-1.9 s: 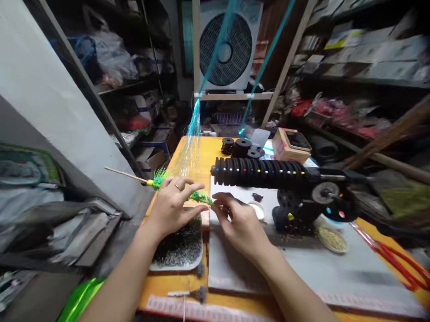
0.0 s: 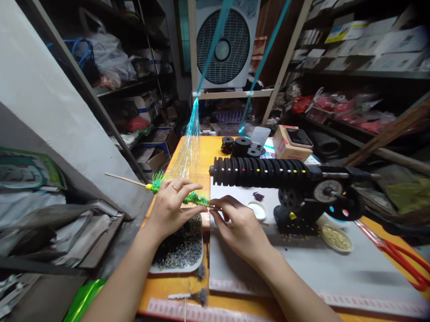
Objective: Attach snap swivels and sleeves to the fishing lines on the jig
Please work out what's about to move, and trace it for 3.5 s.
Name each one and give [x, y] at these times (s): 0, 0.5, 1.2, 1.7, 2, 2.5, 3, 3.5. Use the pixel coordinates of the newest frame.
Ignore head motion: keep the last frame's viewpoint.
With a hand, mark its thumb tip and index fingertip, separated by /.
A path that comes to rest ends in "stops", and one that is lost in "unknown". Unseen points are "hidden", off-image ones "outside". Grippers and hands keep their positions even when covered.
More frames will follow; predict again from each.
wooden skewer with green line loops: [163, 189] [163, 188] [162, 184] [166, 189] [157, 174] [186, 171] stops
bunch of fishing lines with green loops: hidden hidden hidden hidden hidden [242, 206] [232, 218] [212, 262]
left hand: [204, 205]/[200, 188] [203, 205]/[200, 188] [200, 201]/[207, 195] [196, 199]/[201, 200] [178, 188]/[182, 185] [188, 187]/[192, 182] [195, 189]/[197, 183] [205, 217]/[213, 211]
right hand: [214, 210]/[208, 204] [215, 211]/[203, 203] [215, 208]/[211, 203] [210, 208]/[213, 205] [229, 216]/[233, 212] [248, 216]/[244, 222] [237, 223]/[236, 233] [218, 277]/[212, 266]

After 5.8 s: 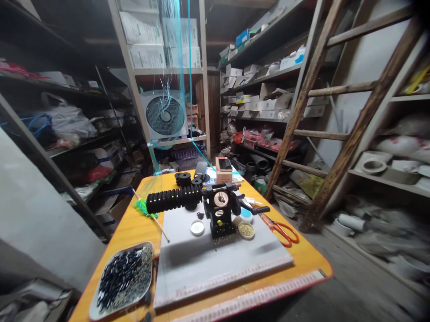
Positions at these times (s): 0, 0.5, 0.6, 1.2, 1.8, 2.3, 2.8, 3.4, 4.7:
bunch of fishing lines with green loops: hidden hidden hidden outside [153, 256] [148, 245] [151, 241] [121, 246] [126, 246]

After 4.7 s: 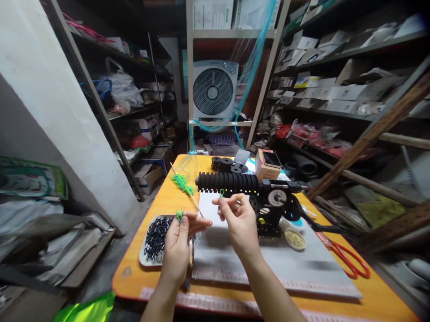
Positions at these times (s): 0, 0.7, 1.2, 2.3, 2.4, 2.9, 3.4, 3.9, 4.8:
bunch of fishing lines with green loops: [179, 216] [196, 213] [201, 211] [203, 208] [200, 208] [208, 211] [207, 213] [199, 215] [178, 216]
left hand: [189, 214]/[195, 215] [203, 212]/[211, 212] [209, 209]/[216, 221] [210, 205]/[217, 207] [208, 205]/[214, 207] [216, 209]/[222, 217] [213, 215]/[219, 228] [206, 212]/[214, 229] [184, 215]/[196, 214]
right hand: [220, 198]/[230, 205] [225, 220]/[221, 216] [219, 207]/[213, 209] [229, 184]/[224, 173] [229, 184]/[225, 173] [215, 206]/[211, 210] [212, 207]/[207, 214] [217, 210]/[208, 205] [206, 198]/[209, 203]

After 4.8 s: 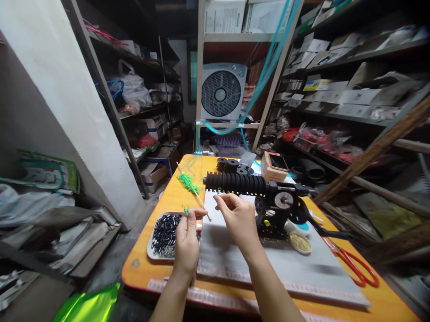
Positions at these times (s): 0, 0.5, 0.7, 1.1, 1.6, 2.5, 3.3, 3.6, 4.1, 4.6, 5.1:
bunch of fishing lines with green loops: [186, 212] [199, 208] [205, 205] [208, 205] [206, 199] [200, 209] [199, 200] [203, 203] [199, 202] [202, 203] [204, 200]
left hand: [192, 211]/[204, 211] [205, 206]/[215, 210] [212, 204]/[221, 208] [216, 206]/[221, 221] [213, 193]/[223, 208] [207, 211]/[216, 211] [204, 196]/[212, 212] [205, 199]/[212, 208] [201, 201]/[208, 210] [201, 200]/[210, 209] [201, 197]/[205, 210]
right hand: [214, 196]/[216, 202] [225, 206]/[223, 209] [229, 200]/[220, 195] [216, 199]/[211, 203] [231, 189]/[228, 172] [209, 208]/[205, 206] [225, 191]/[222, 180] [211, 209]/[211, 209] [206, 208]/[207, 211] [209, 203]/[212, 207] [208, 206]/[211, 208]

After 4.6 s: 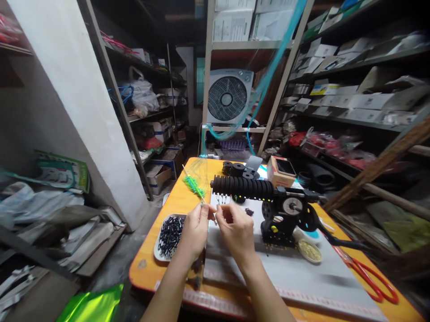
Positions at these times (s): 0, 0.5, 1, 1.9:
bunch of fishing lines with green loops: [210, 206] [211, 203] [218, 204] [229, 210]
left hand: [208, 203]/[218, 212] [209, 200]/[212, 214] [218, 204]/[216, 214] [232, 213]/[241, 224]
right hand: [216, 207]/[219, 211] [215, 209]/[218, 212] [230, 217]/[227, 215] [251, 193]/[246, 176]

